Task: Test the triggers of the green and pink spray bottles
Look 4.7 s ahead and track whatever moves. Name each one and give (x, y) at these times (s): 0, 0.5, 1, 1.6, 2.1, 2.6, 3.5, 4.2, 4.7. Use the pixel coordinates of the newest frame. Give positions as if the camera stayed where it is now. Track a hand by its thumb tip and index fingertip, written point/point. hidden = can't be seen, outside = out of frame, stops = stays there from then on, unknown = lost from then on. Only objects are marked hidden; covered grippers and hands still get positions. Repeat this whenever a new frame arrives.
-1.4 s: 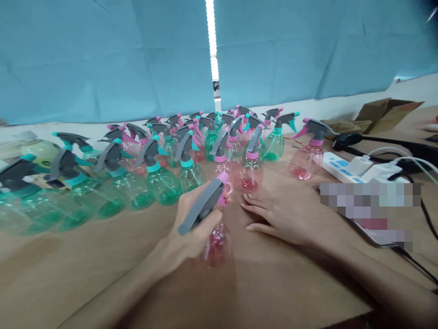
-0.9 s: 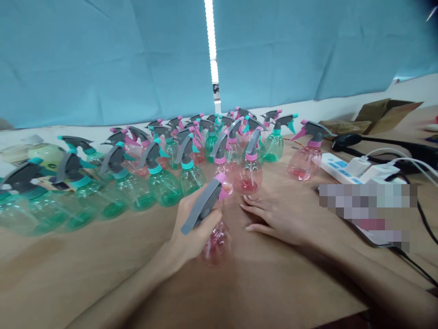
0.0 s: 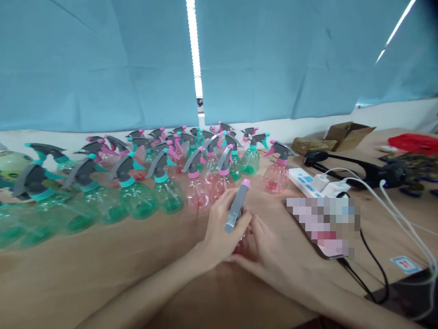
pink spray bottle: (239, 227) (262, 188) (251, 175) stops
pink spray bottle: (279, 169) (279, 169) (279, 169) (279, 169) (279, 166) (291, 171) (173, 250) (136, 271) (139, 272)
left hand: (245, 210)/(247, 209) (254, 218)/(251, 198) (247, 230)/(254, 223) (246, 224)/(251, 220) (246, 221)/(249, 219) (248, 226)/(252, 225) (175, 242)/(165, 209) (146, 244)/(141, 248) (148, 243)/(157, 242)
right hand: (229, 259)/(234, 220) (258, 203)/(262, 186) (248, 185)/(253, 169) (275, 176)/(279, 178) (271, 173)/(276, 162) (278, 181)/(287, 170) (156, 275)/(170, 251) (182, 255)/(180, 233) (192, 251)/(188, 241)

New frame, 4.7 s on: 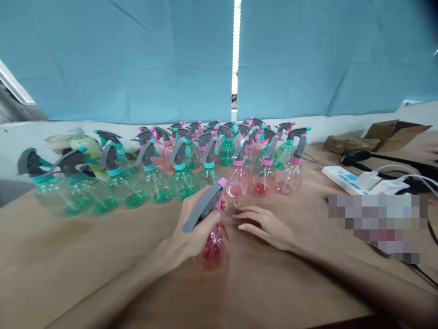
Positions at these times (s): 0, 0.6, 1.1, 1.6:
pink spray bottle: (211, 233) (212, 229) (216, 225) (216, 226)

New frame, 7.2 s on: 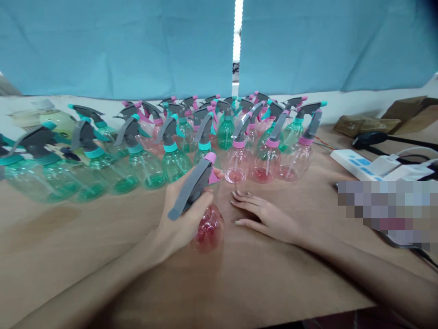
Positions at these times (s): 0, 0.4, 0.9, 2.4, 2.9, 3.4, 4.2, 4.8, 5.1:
pink spray bottle: (205, 214) (205, 214) (206, 213) (206, 213) (206, 214) (206, 214) (228, 217) (329, 202) (360, 161)
left hand: (212, 190)/(221, 179) (208, 192)/(216, 187) (211, 191)/(217, 181) (207, 193)/(208, 194) unknown
right hand: (238, 225)/(229, 203) (239, 226)/(229, 203) (239, 226)/(229, 203) (239, 226)/(231, 203) (239, 226)/(231, 203) (239, 226)/(230, 204) (232, 272)/(226, 206) (314, 236)/(313, 198) (346, 183)/(353, 158)

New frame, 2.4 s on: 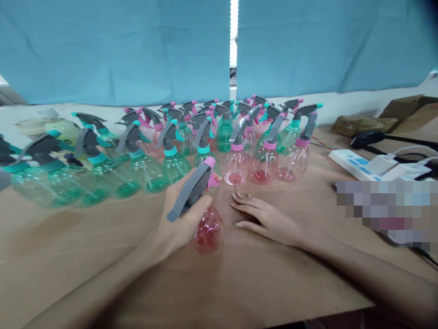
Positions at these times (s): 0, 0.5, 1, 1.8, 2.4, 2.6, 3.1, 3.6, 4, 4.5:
pink spray bottle: (205, 216) (205, 216) (205, 216) (225, 218) (313, 203) (345, 163) (317, 150) (318, 153) stops
right hand: (239, 228)/(231, 205) (239, 228)/(231, 205) (239, 228)/(230, 206) (231, 273)/(226, 208) (312, 236)/(311, 198) (343, 184)/(350, 158) (314, 162)/(317, 148) unknown

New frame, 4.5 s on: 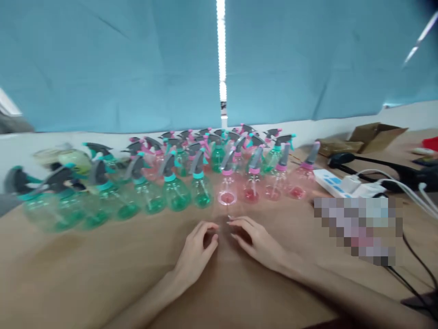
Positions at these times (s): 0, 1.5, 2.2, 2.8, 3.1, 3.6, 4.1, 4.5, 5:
green spray bottle: (35, 204) (5, 240) (54, 304) (171, 250) (181, 243) (183, 241) (189, 235) (192, 232) (191, 232)
left hand: (214, 236)/(219, 232) (32, 226)/(29, 220) (89, 298)/(95, 268) (181, 222)/(189, 206) (192, 217)/(200, 209) (193, 217)/(202, 207) (195, 214)/(204, 206) (200, 212)/(209, 202) (201, 213)/(205, 209)
right hand: (238, 236)/(228, 228) (107, 292)/(99, 286) outside/(106, 261) (173, 292)/(181, 228) (210, 255)/(206, 225) (214, 228)/(208, 226) (215, 235)/(209, 225) stops

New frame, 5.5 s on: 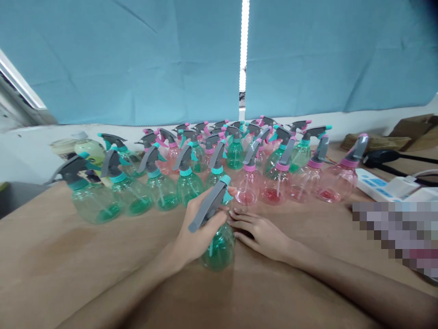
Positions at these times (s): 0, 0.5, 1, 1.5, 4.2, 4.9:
green spray bottle: (216, 234) (217, 232) (217, 231) hidden (226, 232) (226, 231)

